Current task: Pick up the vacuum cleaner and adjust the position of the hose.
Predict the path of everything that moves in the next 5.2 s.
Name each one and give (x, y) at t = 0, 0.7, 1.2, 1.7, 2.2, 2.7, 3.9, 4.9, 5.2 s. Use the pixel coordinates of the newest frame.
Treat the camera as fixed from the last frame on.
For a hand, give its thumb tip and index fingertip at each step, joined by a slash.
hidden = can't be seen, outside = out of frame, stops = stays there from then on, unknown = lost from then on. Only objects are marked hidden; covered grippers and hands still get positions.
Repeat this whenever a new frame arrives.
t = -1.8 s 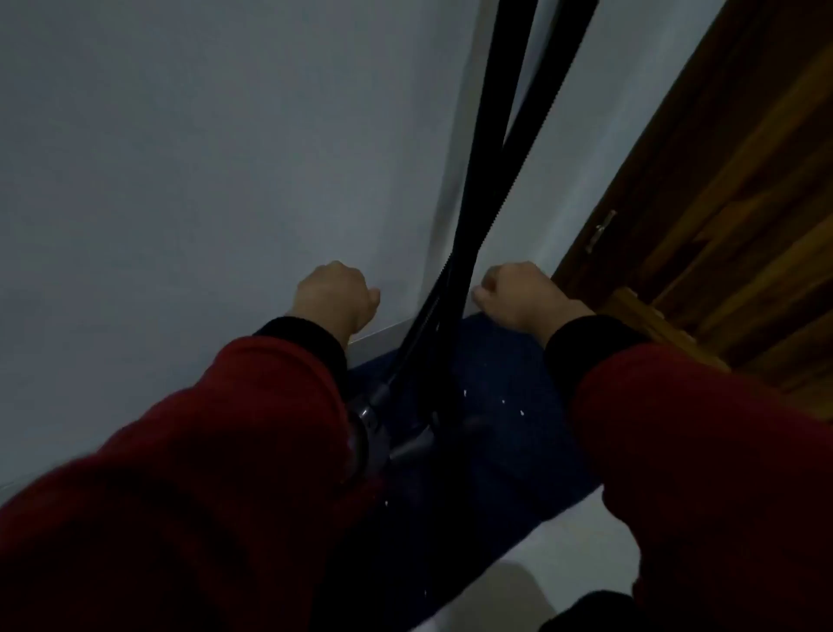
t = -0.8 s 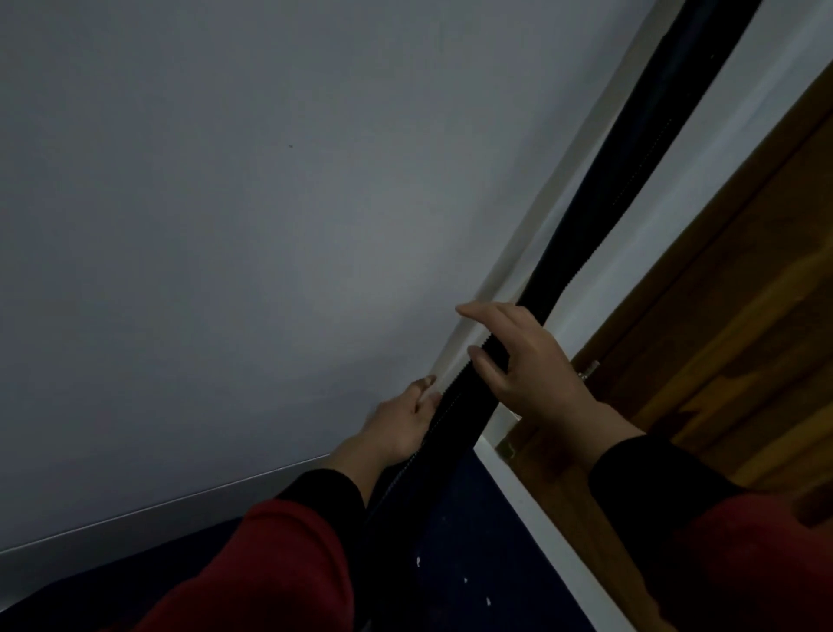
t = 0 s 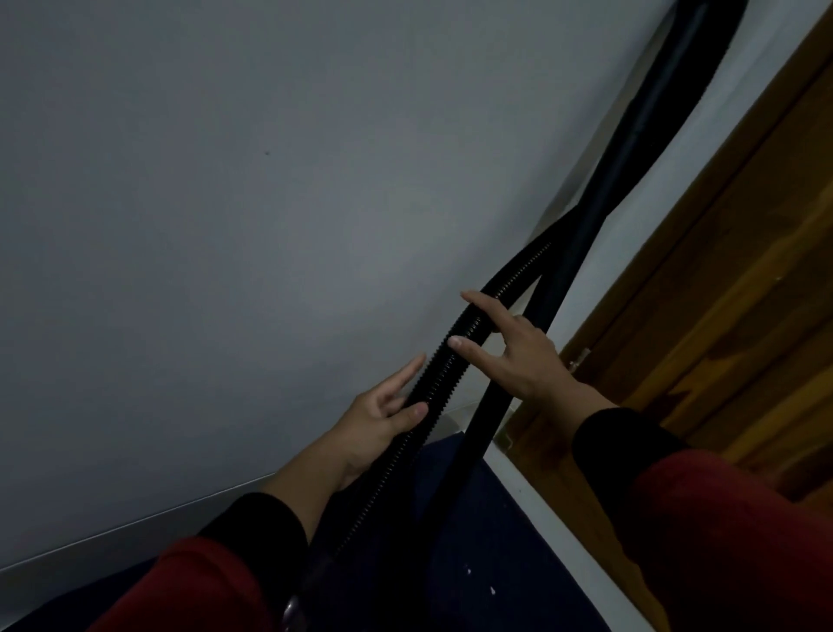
black vacuum wand with hose: (549, 293) (538, 363) (533, 339) hidden hidden hidden hidden hidden hidden
left hand: (430, 406)/(427, 354) (278, 618)/(317, 521) outside/(230, 617) unknown
right hand: (450, 338)/(460, 288) (400, 380)/(422, 316) (390, 382)/(401, 333) (457, 133)/(446, 64) unknown

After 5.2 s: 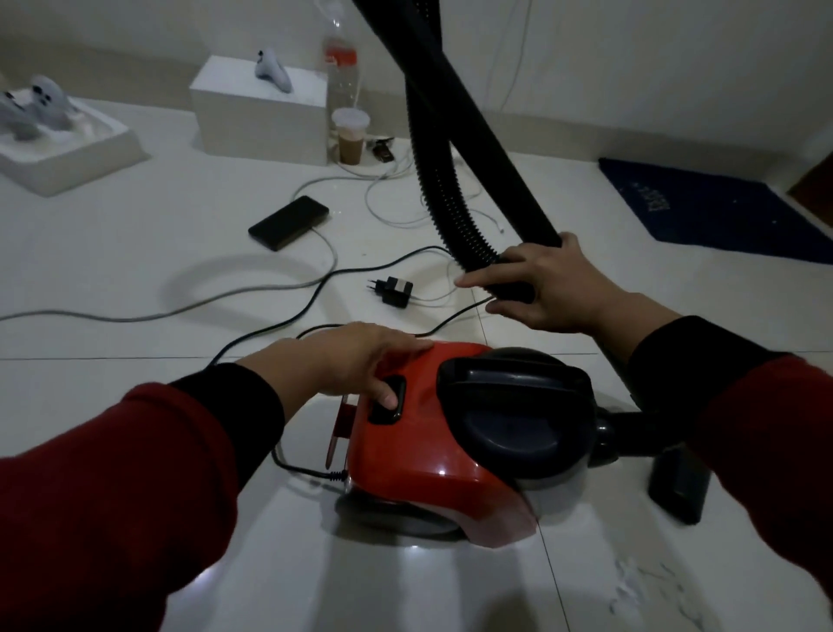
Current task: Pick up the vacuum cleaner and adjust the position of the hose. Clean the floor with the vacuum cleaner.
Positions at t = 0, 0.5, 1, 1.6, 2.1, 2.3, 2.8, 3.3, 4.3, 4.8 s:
black vacuum wand with hose: (531, 224) (527, 202) (641, 102) outside outside outside (529, 67) outside outside outside
left hand: (396, 403)/(432, 340) (469, 173)/(506, 133) (605, 13)/(606, 11) unknown
right hand: (484, 307)/(456, 275) (518, 279)/(499, 223) (652, 96)/(682, 206) outside/(573, 137) (344, 39)/(425, 173) (340, 56)/(420, 170) (584, 139)/(624, 231) outside outside outside

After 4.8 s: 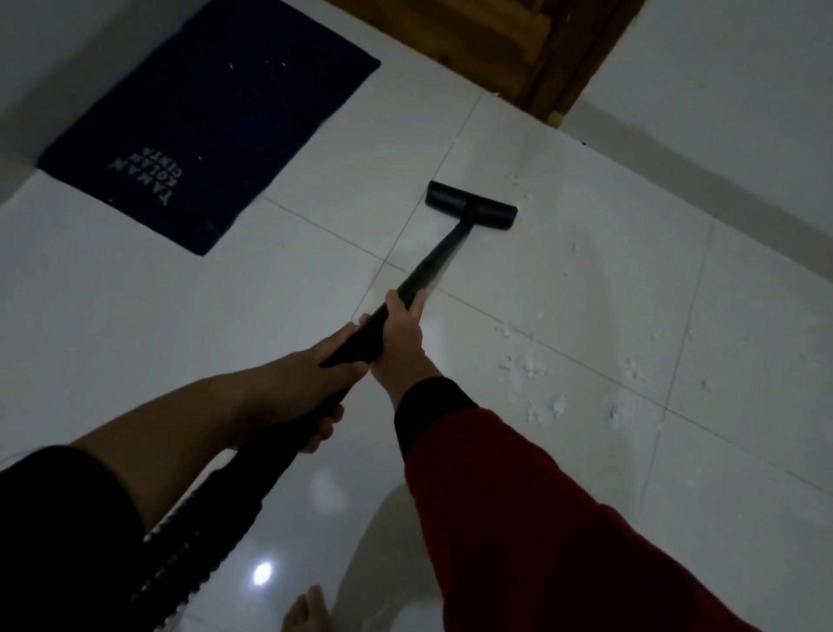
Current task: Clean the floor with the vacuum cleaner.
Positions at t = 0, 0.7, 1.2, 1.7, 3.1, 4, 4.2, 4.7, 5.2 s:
black vacuum wand with hose: (364, 341) (438, 167) (407, 68) (464, 96) (471, 278) (387, 494) (390, 594) outside outside
left hand: (368, 359)/(367, 338) (451, 153)/(440, 140) (405, 46)/(403, 56) (475, 68)/(476, 60) (490, 284)/(474, 292) (396, 555)/(397, 502) outside/(408, 584) outside outside
right hand: (384, 294)/(415, 288) (450, 136)/(468, 148) (428, 50)/(450, 68) (486, 81)/(503, 96) (490, 243)/(513, 252) (392, 438)/(448, 413) (395, 522)/(453, 478) outside/(444, 580) outside

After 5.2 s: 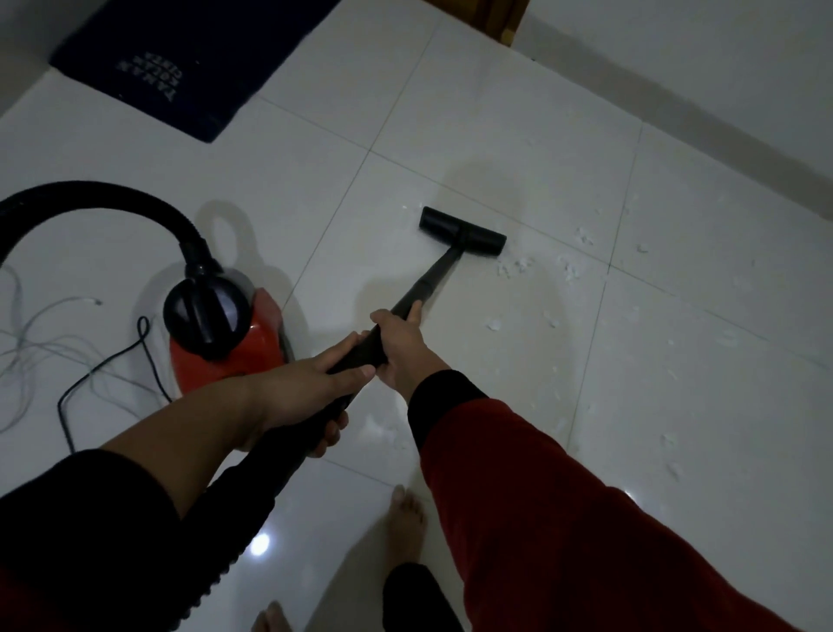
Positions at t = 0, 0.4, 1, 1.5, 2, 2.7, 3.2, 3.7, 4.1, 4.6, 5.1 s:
black vacuum wand with hose: (366, 353) (312, 422) (236, 541) outside outside outside outside outside outside outside (423, 559)
left hand: (376, 366)/(369, 324) (309, 456)/(315, 397) (216, 615)/(235, 531) outside outside outside outside outside outside outside (455, 622)/(431, 536)
right hand: (370, 318)/(416, 300) (322, 381)/(378, 358) (250, 485)/(321, 442) (218, 563)/(296, 508) outside/(238, 593) outside outside outside outside outside/(382, 591) (433, 499)/(463, 469)

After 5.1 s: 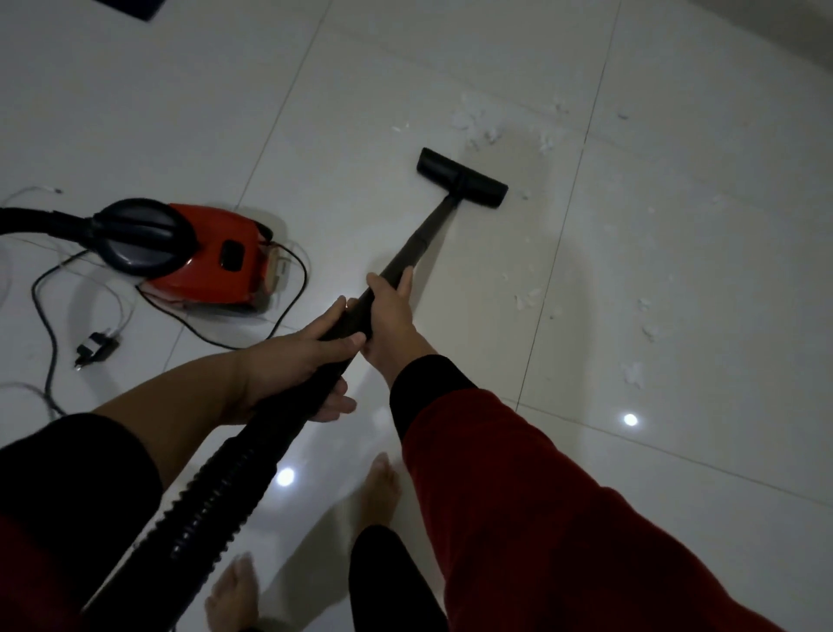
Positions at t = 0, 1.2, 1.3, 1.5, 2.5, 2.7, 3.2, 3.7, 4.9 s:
black vacuum wand with hose: (354, 319) (325, 101) (327, 78) (355, 42) outside outside outside outside outside
left hand: (368, 334)/(354, 287) (324, 74)/(334, 59) (328, 40)/(337, 33) outside outside outside outside outside outside
right hand: (366, 277)/(402, 265) (334, 76)/(371, 79) (339, 54)/(377, 61) (364, 25)/(401, 34) outside outside outside outside outside

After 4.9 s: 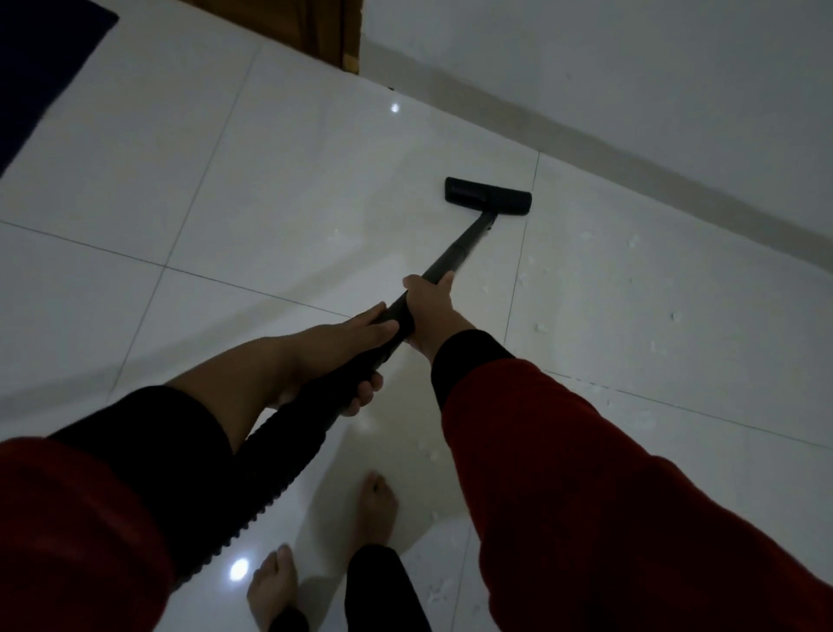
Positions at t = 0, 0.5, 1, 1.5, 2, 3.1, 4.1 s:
black vacuum wand with hose: (396, 318) (374, 376) (318, 520) outside outside outside outside
left hand: (400, 322)/(400, 306) (371, 396)/(378, 376) (299, 587)/(317, 530) outside outside outside outside
right hand: (407, 284)/(433, 275) (388, 341)/(427, 328) (337, 463)/(385, 434) (326, 570)/(388, 522) outside/(396, 612) outside outside

